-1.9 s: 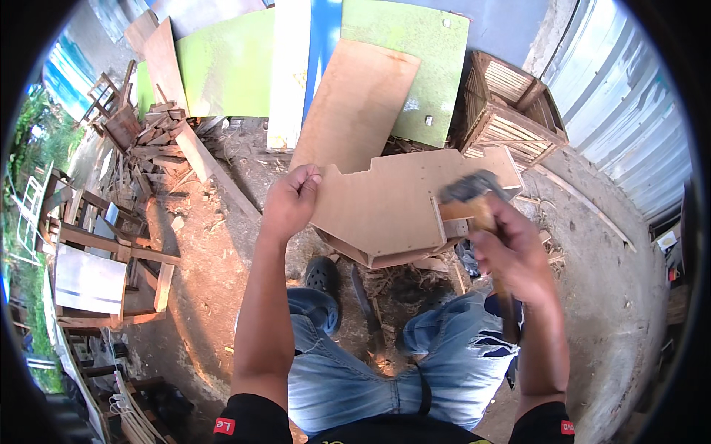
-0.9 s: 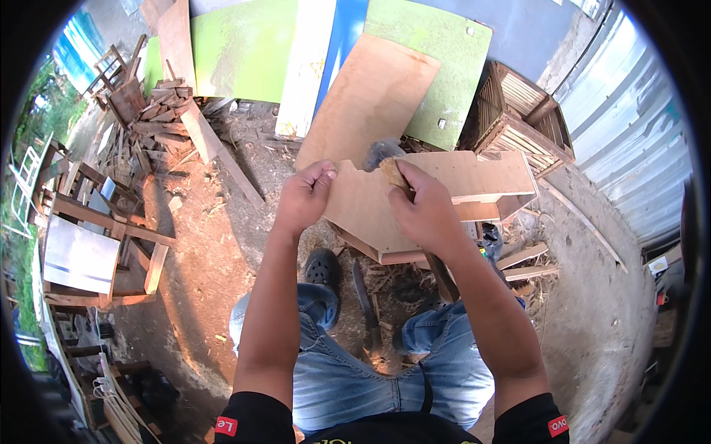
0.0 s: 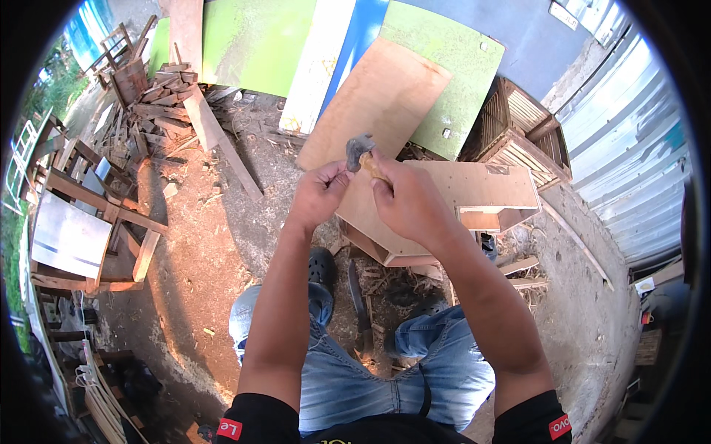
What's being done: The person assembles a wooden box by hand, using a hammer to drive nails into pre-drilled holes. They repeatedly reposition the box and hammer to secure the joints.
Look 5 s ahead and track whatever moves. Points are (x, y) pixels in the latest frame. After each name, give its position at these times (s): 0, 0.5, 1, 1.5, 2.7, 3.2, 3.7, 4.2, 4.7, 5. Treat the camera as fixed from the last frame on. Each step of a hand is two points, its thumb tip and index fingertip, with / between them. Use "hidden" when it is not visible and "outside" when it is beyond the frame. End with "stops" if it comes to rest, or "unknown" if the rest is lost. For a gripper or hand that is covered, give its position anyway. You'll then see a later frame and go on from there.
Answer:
plywood box: (442, 200) (444, 199) (443, 198) (444, 196) (413, 186) (421, 205) (423, 218) (428, 218) (420, 209) (419, 210)
claw hammer with wooden handle: (387, 183) (384, 183) (382, 177) (412, 209) (497, 182) (445, 195) (391, 160) (386, 166) (406, 141) (409, 145)
left hand: (347, 176)/(353, 169) (348, 177)/(355, 171) (349, 176)/(355, 173) (340, 175)/(338, 157) (362, 154)/(349, 159) (357, 196)/(349, 182) (350, 206)/(341, 186) (353, 207)/(344, 181) stops
right hand: (382, 183)/(378, 150) (380, 187)/(378, 155) (378, 179)/(378, 147) (394, 183)/(395, 162) (482, 135)/(474, 123) (425, 175)/(427, 145) (384, 165)/(386, 137) (380, 160)/(378, 131) (392, 142)/(396, 108) (397, 154)/(401, 122)

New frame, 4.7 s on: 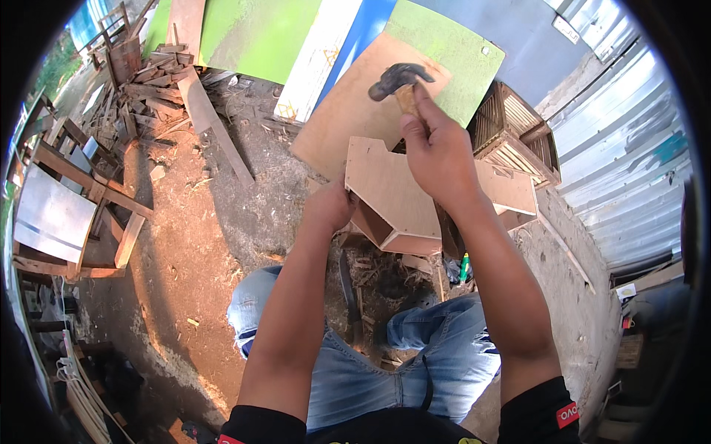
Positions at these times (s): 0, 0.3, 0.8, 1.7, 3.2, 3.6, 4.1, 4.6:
plywood box: (420, 200) (419, 200) (447, 188) (436, 174) (424, 214) (451, 192) (434, 205) (453, 178)
claw hammer with wooden handle: (422, 128) (423, 132) (391, 161) (525, 255) (477, 258) (493, 272) (496, 261) (499, 251)
left hand: (354, 192)/(346, 171) (356, 192)/(346, 166) (358, 189)/(349, 169) (371, 143)/(362, 145) (349, 206)/(341, 191) (331, 184)/(316, 144) (296, 247)/(304, 223) (344, 189)/(340, 158)
right hand: (410, 127)/(414, 96) (411, 140)/(415, 110) (388, 161)/(386, 136) (525, 230)/(529, 211) (495, 223)/(498, 220) (513, 249)/(527, 252) (511, 252)/(509, 222) (520, 230)/(541, 208)

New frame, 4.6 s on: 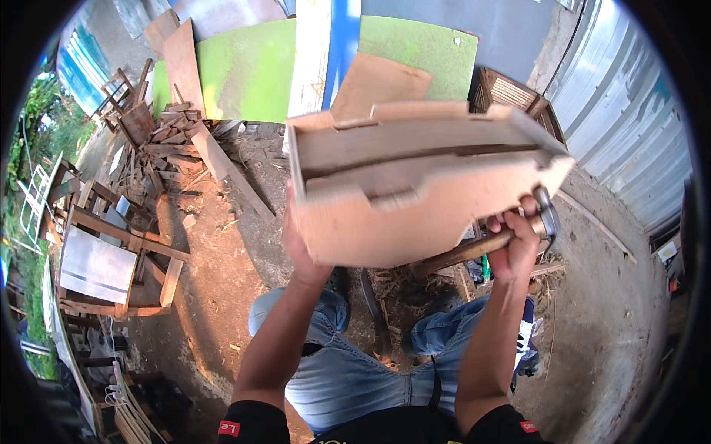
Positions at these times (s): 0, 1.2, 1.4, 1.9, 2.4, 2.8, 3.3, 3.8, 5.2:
plywood box: (417, 183) (407, 194) (407, 194) (407, 194) (407, 194) (407, 194) (407, 194) (414, 201) (418, 200)
claw hammer with wooden handle: (489, 244) (488, 258) (456, 256) (387, 253) (403, 238) (431, 244) (420, 246) (446, 271) (414, 232)
left hand: (317, 215)/(314, 190) (315, 216)/(313, 210) (287, 194)/(319, 180) (343, 210)/(387, 204) (369, 214)/(394, 214) (394, 223)/(407, 221) (371, 205)/(378, 201) (340, 172)/(339, 171) (342, 174)/(338, 173)
right hand: (507, 217)/(526, 189) (486, 230)/(489, 214) (433, 237)/(431, 229) (377, 259)/(377, 239) (381, 241)/(386, 227) (410, 220)/(410, 208) (396, 220)/(398, 216) (429, 236)/(428, 233) (380, 195)/(382, 190)

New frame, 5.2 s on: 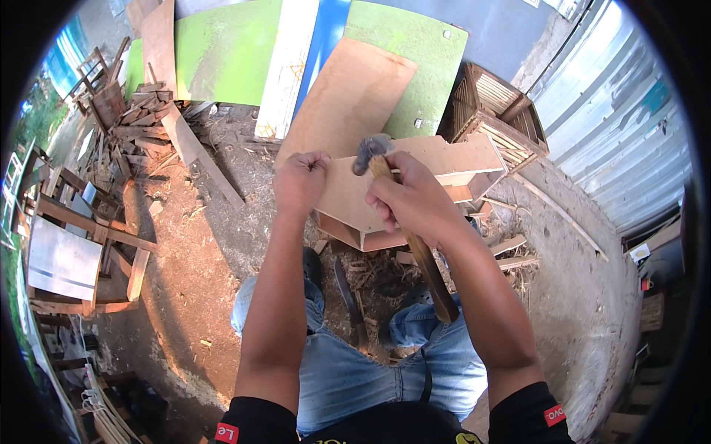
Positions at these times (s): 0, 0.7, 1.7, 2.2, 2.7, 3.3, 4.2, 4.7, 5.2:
plywood box: (402, 189) (409, 185) (399, 180) (400, 185) (396, 182) (389, 176) (386, 181) (383, 178) (390, 174)
claw hammer with wooden handle: (405, 222) (349, 144) (346, 166) (364, 158) (367, 187) (399, 222) (357, 154) (363, 166) (352, 170)
left hand: (324, 158)/(319, 157) (328, 164)/(326, 163) (307, 159)/(307, 170) stops
right hand: (371, 181)/(371, 176) (348, 155)/(344, 124) (351, 175)/(343, 135) (355, 174)/(357, 134) (362, 192)/(367, 150) (364, 187)/(358, 186) (353, 170)/(352, 130) (356, 172)/(357, 137) (352, 169)/(349, 137)

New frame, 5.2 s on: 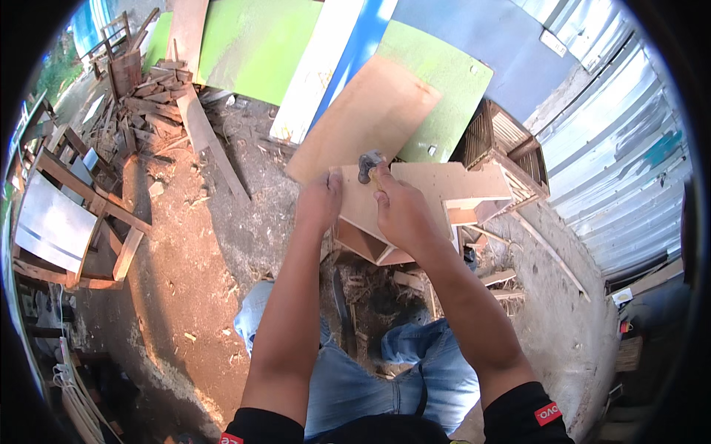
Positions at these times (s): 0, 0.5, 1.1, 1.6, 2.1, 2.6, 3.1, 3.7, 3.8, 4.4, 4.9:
plywood box: (424, 200) (422, 207) (420, 201) (418, 201) (468, 200) (468, 200) (468, 200) (468, 200) (468, 200) (447, 201) (449, 200)
claw hammer with wooden handle: (383, 189) (437, 227) (434, 232) (434, 231) (433, 238) (402, 222) (418, 225) (455, 239) (465, 246) (476, 265) (474, 265)
left hand: (336, 172)/(333, 177) (347, 158)/(331, 157) (360, 185)/(342, 179) (358, 182)/(342, 178) (320, 127)/(353, 135) (345, 179)/(393, 184) (374, 190)/(405, 190) (422, 220)/(427, 217) (404, 194)/(406, 191) (383, 175)/(378, 171) (384, 174)/(375, 170)
right hand: (384, 189)/(385, 157) (425, 208)/(433, 188) (423, 213)/(432, 195) (423, 213)/(432, 194) (422, 213)/(425, 202) (390, 226)/(400, 202) (404, 228)/(418, 217) (438, 223)/(446, 205) (452, 222)/(458, 209) (471, 240)/(473, 234) (473, 238)/(474, 231)

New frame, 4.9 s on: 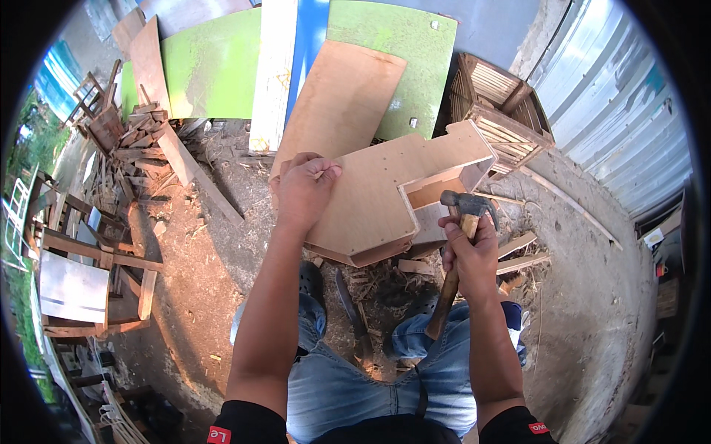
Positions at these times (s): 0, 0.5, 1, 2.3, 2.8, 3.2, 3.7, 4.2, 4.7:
plywood box: (380, 196) (373, 199) (360, 201) (348, 205) (346, 210) (343, 208) (368, 197) (383, 187) (331, 172)
claw hammer with wooden handle: (459, 253) (439, 225) (366, 171) (356, 167) (368, 137) (362, 173) (497, 198) (442, 336) (433, 353)
left hand: (337, 171)/(330, 168) (341, 172)/(334, 169) (341, 174)/(338, 169) (326, 176)/(323, 181) (325, 176)/(323, 180) (326, 176)/(322, 180) (316, 174)/(313, 169) (282, 164)/(281, 173) (253, 157)/(250, 160)
right hand: (451, 222)/(453, 213) (421, 215)/(427, 188) (376, 192)/(360, 151) (375, 184)/(350, 144) (382, 166)/(353, 119) (381, 186)/(358, 149) (487, 208)/(493, 180) (440, 337)/(445, 332) (463, 341)/(465, 338)

